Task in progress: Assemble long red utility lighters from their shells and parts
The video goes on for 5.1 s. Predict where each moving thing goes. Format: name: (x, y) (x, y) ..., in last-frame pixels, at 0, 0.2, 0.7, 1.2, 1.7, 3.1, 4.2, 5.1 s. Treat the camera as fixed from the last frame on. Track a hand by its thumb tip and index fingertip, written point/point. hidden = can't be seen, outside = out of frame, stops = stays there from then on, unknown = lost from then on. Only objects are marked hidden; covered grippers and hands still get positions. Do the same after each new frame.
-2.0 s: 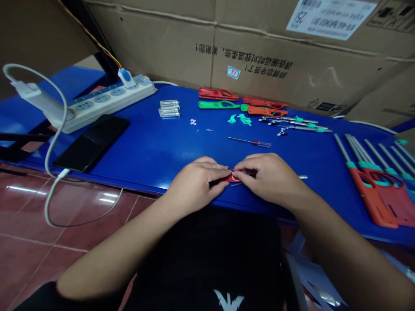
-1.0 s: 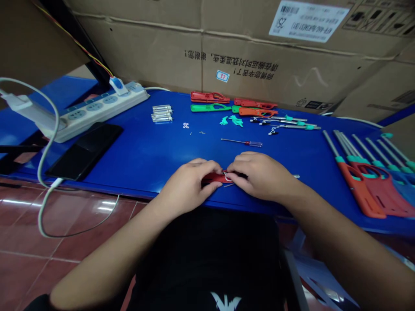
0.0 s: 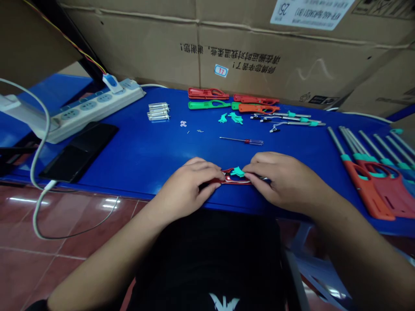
teal plastic trigger: (237, 172) (239, 174) (246, 177) (243, 178) (237, 181) (235, 178) (232, 179) (237, 178)
right hand: (247, 176)/(243, 178) (249, 178)/(244, 178) (257, 180)/(252, 181) (254, 183)/(247, 183) (249, 188)/(243, 187) (246, 185)/(244, 190) (241, 186)/(239, 192) (248, 183)/(252, 190)

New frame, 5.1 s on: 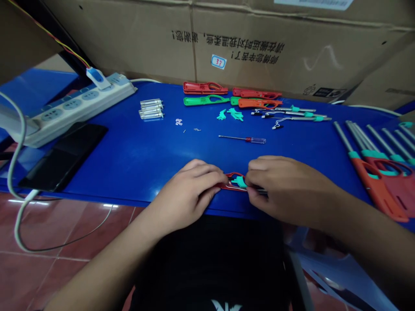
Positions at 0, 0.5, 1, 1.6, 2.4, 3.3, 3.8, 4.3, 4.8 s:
teal plastic trigger: (239, 181) (234, 181) (232, 178) (230, 179) (230, 180) (229, 180) (230, 178) (232, 180) (238, 178)
left hand: (219, 188)/(232, 187) (220, 188)/(228, 186) (216, 186)/(224, 188) (219, 186)/(229, 174) (220, 185)/(232, 176) (220, 183)/(234, 172) (223, 184)/(233, 174) (223, 181)/(231, 179) (223, 183)/(228, 180)
right hand: (251, 187)/(256, 194) (249, 183)/(253, 190) (243, 185)/(244, 191) (239, 187)/(241, 193) (239, 181)/(238, 190) (240, 183)/(235, 193) (235, 181)/(232, 188) (239, 182)/(238, 191) (248, 179)/(245, 179)

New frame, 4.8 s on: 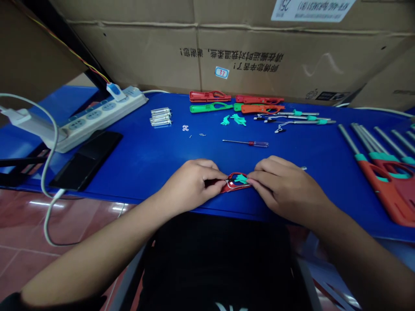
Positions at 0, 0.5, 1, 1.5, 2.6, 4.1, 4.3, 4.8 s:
half-assembled red lighter with metal barrel: (234, 183) (236, 182) (236, 187) (237, 191) (242, 194) (244, 184) stops
teal plastic trigger: (241, 179) (254, 168) (266, 158) stops
left hand: (227, 184)/(232, 182) (227, 184)/(231, 180) (228, 187)/(234, 186) (229, 191)/(234, 188) (237, 195)/(244, 187) (230, 182)/(238, 175) (229, 178)/(238, 171) (229, 193)/(232, 177)
right hand: (251, 180)/(248, 181) (248, 175)/(243, 179) (243, 190)/(238, 192) (249, 196)/(250, 203) (249, 191)/(254, 211) (375, 177)/(344, 174) (317, 172)/(310, 160) (274, 159)/(271, 153)

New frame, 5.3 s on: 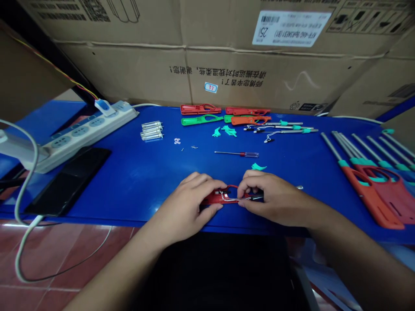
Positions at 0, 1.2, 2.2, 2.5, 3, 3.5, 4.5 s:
left hand: (220, 205)/(228, 190) (231, 208)/(236, 199) (227, 203)/(233, 205) (226, 204)/(235, 203) (227, 205)/(233, 206) (221, 209)/(235, 206) (229, 205)/(231, 207)
right hand: (242, 200)/(239, 202) (248, 204)/(247, 208) (246, 204)/(240, 204) (246, 204)/(239, 204) (264, 206)/(253, 196) (265, 177)/(260, 177) (262, 198)/(251, 197)

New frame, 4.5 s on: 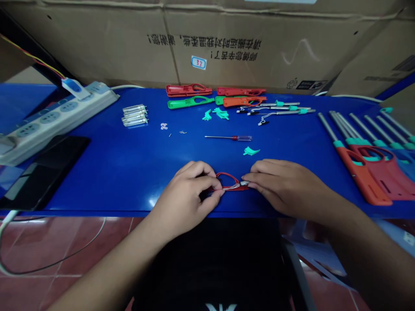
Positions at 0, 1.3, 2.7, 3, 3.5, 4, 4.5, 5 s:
left hand: (219, 191)/(222, 193) (231, 189)/(232, 188) (226, 191)/(230, 189) (225, 187)/(229, 184) (223, 190)/(229, 185) (222, 189)/(226, 184) (226, 189)/(226, 187) (225, 192)/(227, 188)
right hand: (254, 182)/(243, 182) (241, 185)/(236, 192) (239, 187)/(234, 196) (241, 185)/(235, 192) (243, 186)/(237, 186) (242, 190)/(234, 191) (241, 186)/(233, 190) (241, 184)/(237, 190)

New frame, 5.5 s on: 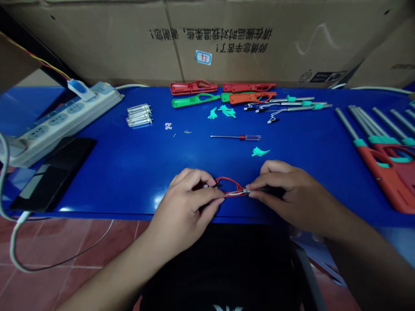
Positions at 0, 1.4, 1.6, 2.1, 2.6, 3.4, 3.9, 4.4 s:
teal plastic trigger: (259, 152) (259, 152) (259, 152) (259, 152) (259, 152) (241, 170) (227, 187) (229, 189)
left hand: (220, 197)/(228, 195) (220, 199)/(227, 198) (219, 197)/(227, 196) (219, 198)/(227, 196) (227, 208)/(229, 197) (217, 196)/(218, 178) (220, 197)/(223, 196) (220, 198)/(223, 198)
right hand: (253, 190)/(246, 191) (245, 193)/(237, 194) (247, 194)/(237, 195) (242, 195)/(238, 195) (245, 195)/(236, 194) (253, 174)/(249, 175) (241, 193)/(242, 199) (240, 193)/(242, 198)

